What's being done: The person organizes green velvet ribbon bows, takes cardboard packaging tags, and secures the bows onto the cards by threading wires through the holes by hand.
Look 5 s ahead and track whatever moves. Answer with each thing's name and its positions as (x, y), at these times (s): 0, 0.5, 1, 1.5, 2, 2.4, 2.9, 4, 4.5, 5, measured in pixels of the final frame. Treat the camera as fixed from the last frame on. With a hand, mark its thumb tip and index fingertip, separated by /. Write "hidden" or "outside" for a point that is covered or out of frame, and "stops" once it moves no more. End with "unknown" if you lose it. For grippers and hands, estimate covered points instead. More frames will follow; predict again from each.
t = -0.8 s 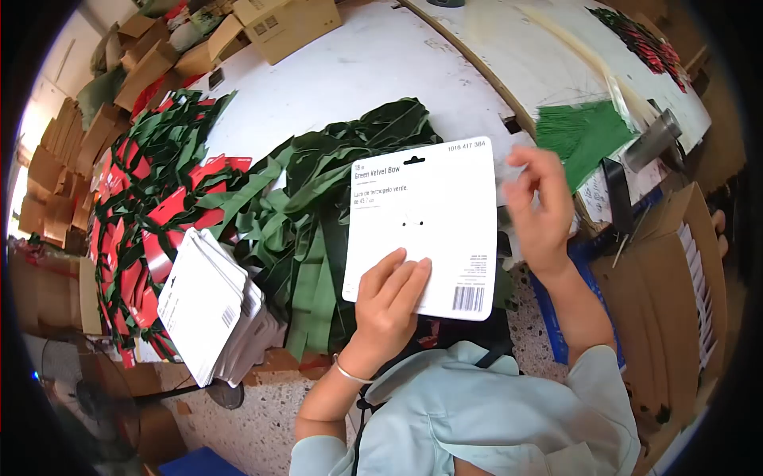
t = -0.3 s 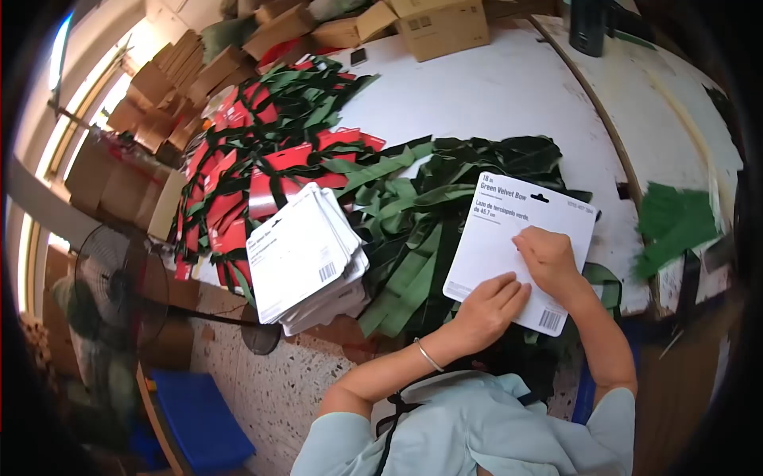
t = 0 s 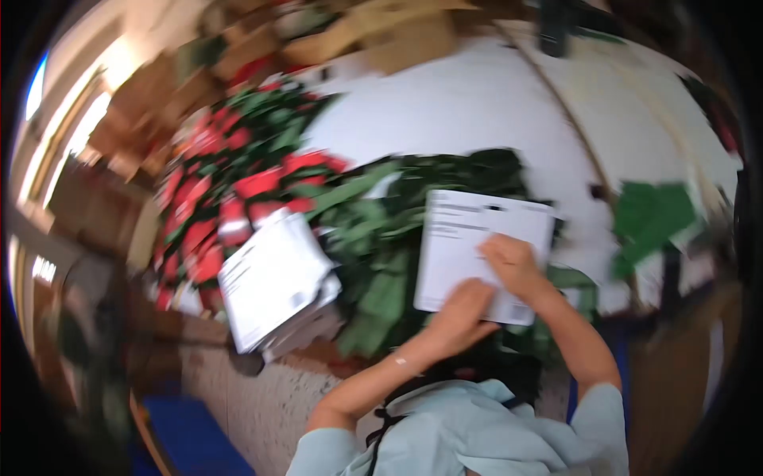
red and white packaging card: (484, 255) (503, 257) (504, 252) (508, 253) (501, 258) (499, 256) (501, 253) (486, 249) (487, 254) (453, 261)
left hand: (493, 325)/(492, 288) (481, 254)/(482, 257) (478, 252)/(479, 256) (483, 257)/(482, 263) (480, 272)/(482, 269) (475, 272)/(482, 264) (466, 264)/(464, 248) (474, 263)/(470, 243) (496, 321)/(489, 279) (448, 300)/(442, 271)
right hand: (483, 250)/(484, 253) (496, 264)/(502, 265) (490, 252)/(499, 256) (483, 294)/(490, 292) (496, 258)/(502, 257) (485, 265)/(492, 263) (489, 271)/(498, 266) (483, 248)/(499, 248) (535, 229)/(549, 214) (469, 286)/(485, 250)

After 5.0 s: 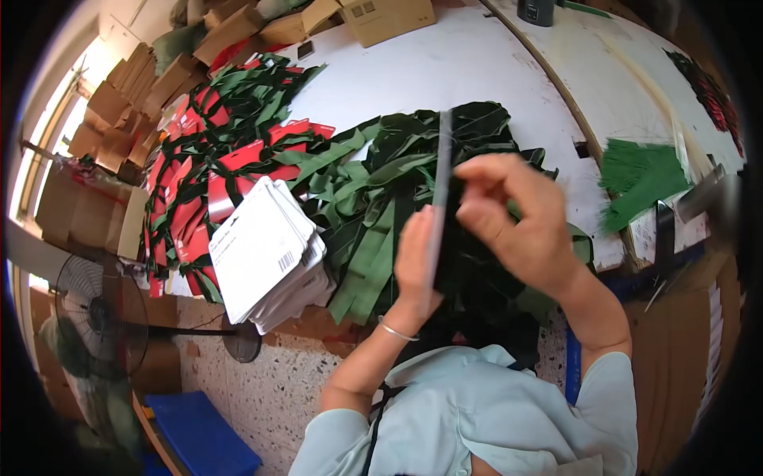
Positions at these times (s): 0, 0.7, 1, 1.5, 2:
red and white packaging card: (440, 205) (291, 162) (327, 185) (414, 210) (451, 245)
green velvet ribbon bow: (467, 232) (297, 169) (335, 186) (417, 232) (459, 236)
left hand: (437, 246)/(429, 215) (284, 213)/(296, 185) (309, 233)/(320, 208) (409, 262)/(426, 248) (440, 292)/(453, 267)
right hand: (457, 211)/(470, 174) (387, 300)/(390, 296) (397, 252)/(411, 245) (384, 215)/(386, 188) (392, 159)/(385, 148)

